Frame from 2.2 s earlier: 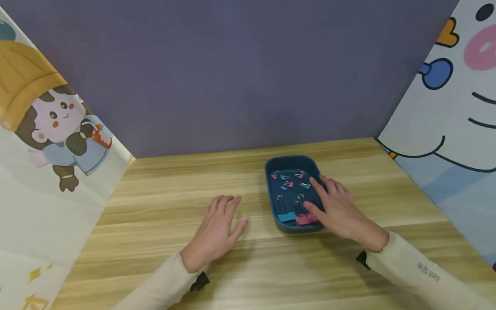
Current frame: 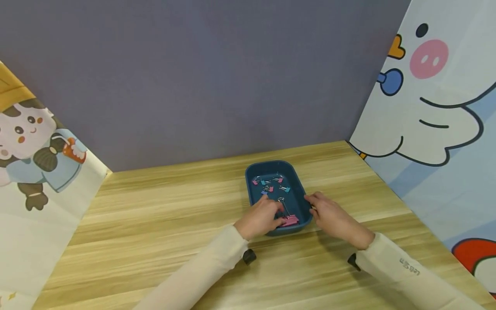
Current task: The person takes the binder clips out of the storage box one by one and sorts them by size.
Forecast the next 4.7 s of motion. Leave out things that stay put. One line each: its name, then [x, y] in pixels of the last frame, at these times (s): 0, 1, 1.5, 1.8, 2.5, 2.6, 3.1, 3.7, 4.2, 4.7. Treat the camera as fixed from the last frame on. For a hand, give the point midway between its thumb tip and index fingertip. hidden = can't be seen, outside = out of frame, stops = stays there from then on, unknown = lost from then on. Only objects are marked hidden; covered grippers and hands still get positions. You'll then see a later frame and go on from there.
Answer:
large pink binder clip: [290, 220] [290, 220] [291, 220] [291, 220] [291, 219] [291, 218] [288, 214] [277, 207] [263, 204] [242, 199]
left hand: [287, 220] [291, 225] [289, 226] [288, 226] [287, 223] [287, 222] [287, 217] [277, 212] [263, 207] [243, 203]

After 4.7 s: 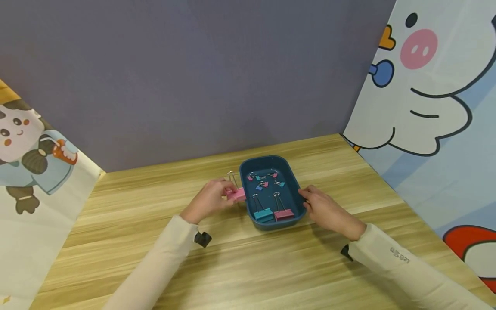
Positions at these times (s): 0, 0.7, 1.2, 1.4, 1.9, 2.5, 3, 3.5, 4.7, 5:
large pink binder clip: [236, 195] [228, 207] [230, 210] [232, 210] [234, 205] [232, 197] stops
left hand: [238, 199] [229, 210] [234, 213] [235, 214] [238, 208] [237, 199] [234, 193] [243, 187] [272, 199] [274, 205]

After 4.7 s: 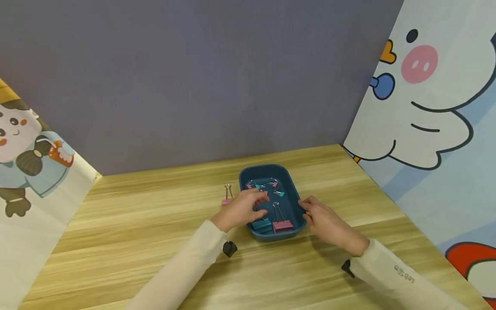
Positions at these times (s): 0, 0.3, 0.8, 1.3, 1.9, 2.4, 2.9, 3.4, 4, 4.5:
large pink binder clip: [283, 226] [283, 226] [283, 226] [283, 226] [284, 224] [284, 220] [277, 206] [262, 205] [232, 205] [217, 204]
left hand: [271, 209] [272, 215] [279, 224] [282, 228] [281, 230] [280, 223] [274, 210] [258, 209] [227, 211] [211, 209]

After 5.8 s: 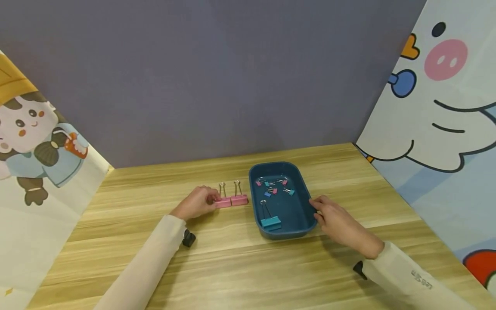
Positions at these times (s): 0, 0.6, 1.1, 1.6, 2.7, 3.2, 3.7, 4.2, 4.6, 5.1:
left hand: [220, 206] [223, 199] [245, 197] [260, 202] [290, 216] [294, 221] [295, 224] [287, 225] [281, 226] [279, 224]

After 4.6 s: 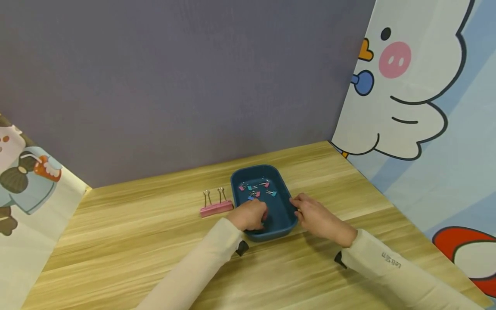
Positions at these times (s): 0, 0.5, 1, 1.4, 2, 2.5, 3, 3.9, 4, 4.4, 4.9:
large teal binder clip: hidden [260, 222] [261, 222] [262, 215] [259, 205] [243, 205] [215, 209] [187, 218] [188, 218] stops
left hand: [265, 228] [262, 226] [260, 226] [264, 219] [263, 209] [247, 209] [218, 213] [191, 222] [192, 221] [195, 217] [201, 206]

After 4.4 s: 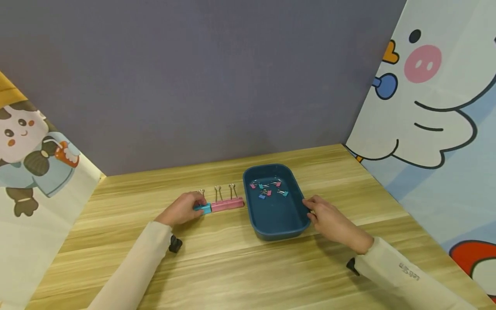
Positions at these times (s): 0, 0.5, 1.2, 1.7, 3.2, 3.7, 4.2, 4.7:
small blue binder clip: [262, 196] [262, 196] [262, 196] [262, 196] hidden hidden [270, 192] [252, 198]
left hand: [207, 211] [214, 201] [249, 194] [268, 191] [267, 203] [271, 202] [275, 194] [257, 202]

